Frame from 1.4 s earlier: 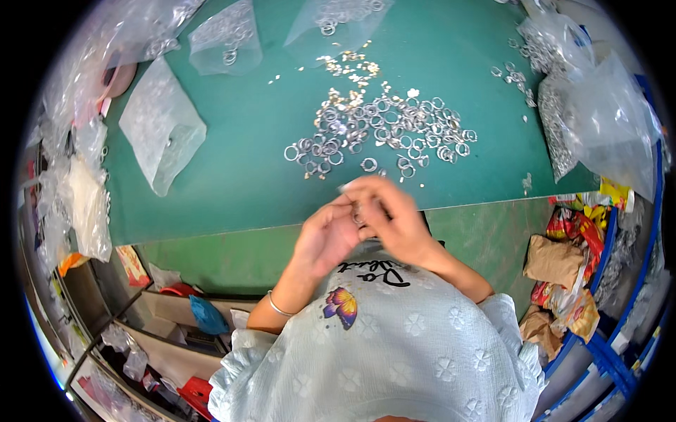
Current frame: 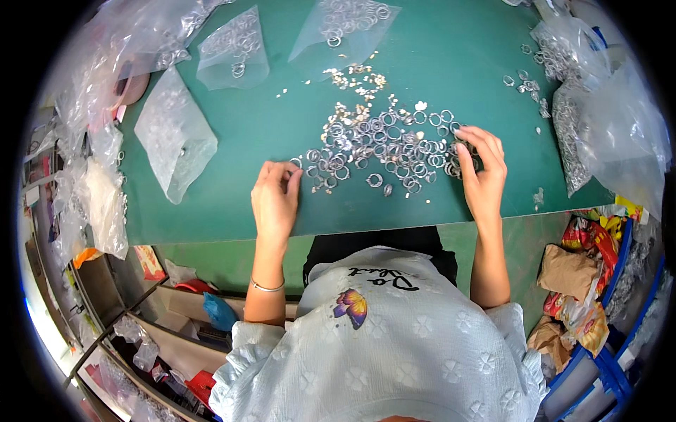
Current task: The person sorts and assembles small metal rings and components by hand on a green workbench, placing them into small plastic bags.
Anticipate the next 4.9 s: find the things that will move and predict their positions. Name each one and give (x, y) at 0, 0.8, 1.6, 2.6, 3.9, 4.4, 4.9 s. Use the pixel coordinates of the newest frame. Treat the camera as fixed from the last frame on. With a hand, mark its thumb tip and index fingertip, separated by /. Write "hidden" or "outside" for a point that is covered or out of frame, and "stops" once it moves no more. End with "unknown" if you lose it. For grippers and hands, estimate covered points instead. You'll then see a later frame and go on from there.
silver metal ring: (296, 164) (175, 30) hidden hidden hidden hidden hidden
silver metal ring: hidden hidden hidden hidden (480, 164) (472, 151) (497, 146)
left hand: (298, 172)/(293, 168) (175, 32)/(172, 36) (119, 61)/(118, 62) (393, 191)/(408, 203) (420, 168)/(432, 158) (444, 134)/(448, 126) (433, 139)/(435, 129)
right hand: (459, 147)/(459, 135) (428, 123)/(431, 117) (446, 117)/(448, 112) (429, 212)/(426, 202) (496, 166)/(502, 155) (470, 151)/(477, 146) (510, 148)/(502, 135)

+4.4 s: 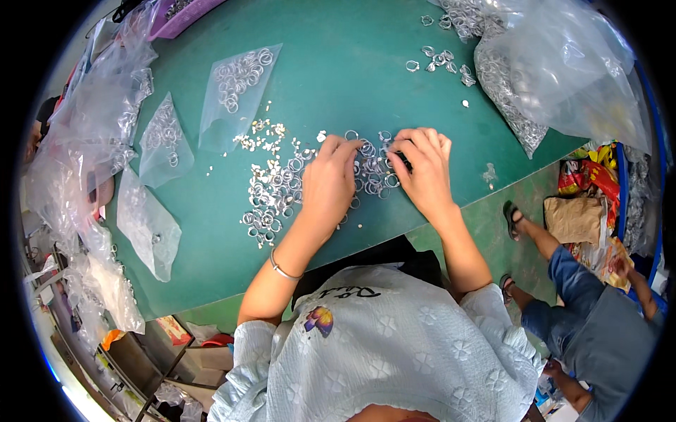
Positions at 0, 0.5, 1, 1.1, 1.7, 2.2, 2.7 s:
silver metal ring: (395, 156) (416, 142) (421, 139) (419, 148) hidden hidden hidden
small bunch of silver rings: hidden hidden hidden (329, 163) (347, 225) (355, 234) hidden
left hand: (356, 154)/(358, 144) (352, 161)/(350, 150) (351, 147)/(351, 130) (350, 164)/(352, 149) (350, 202)/(356, 219) (344, 202)/(373, 203) (351, 231)/(367, 227)
right hand: (393, 157)/(396, 150) (429, 140)/(417, 129) (416, 140)/(404, 122) (414, 150)/(402, 131) (369, 150)/(365, 133) (365, 214)/(356, 202) (366, 170)/(362, 157)

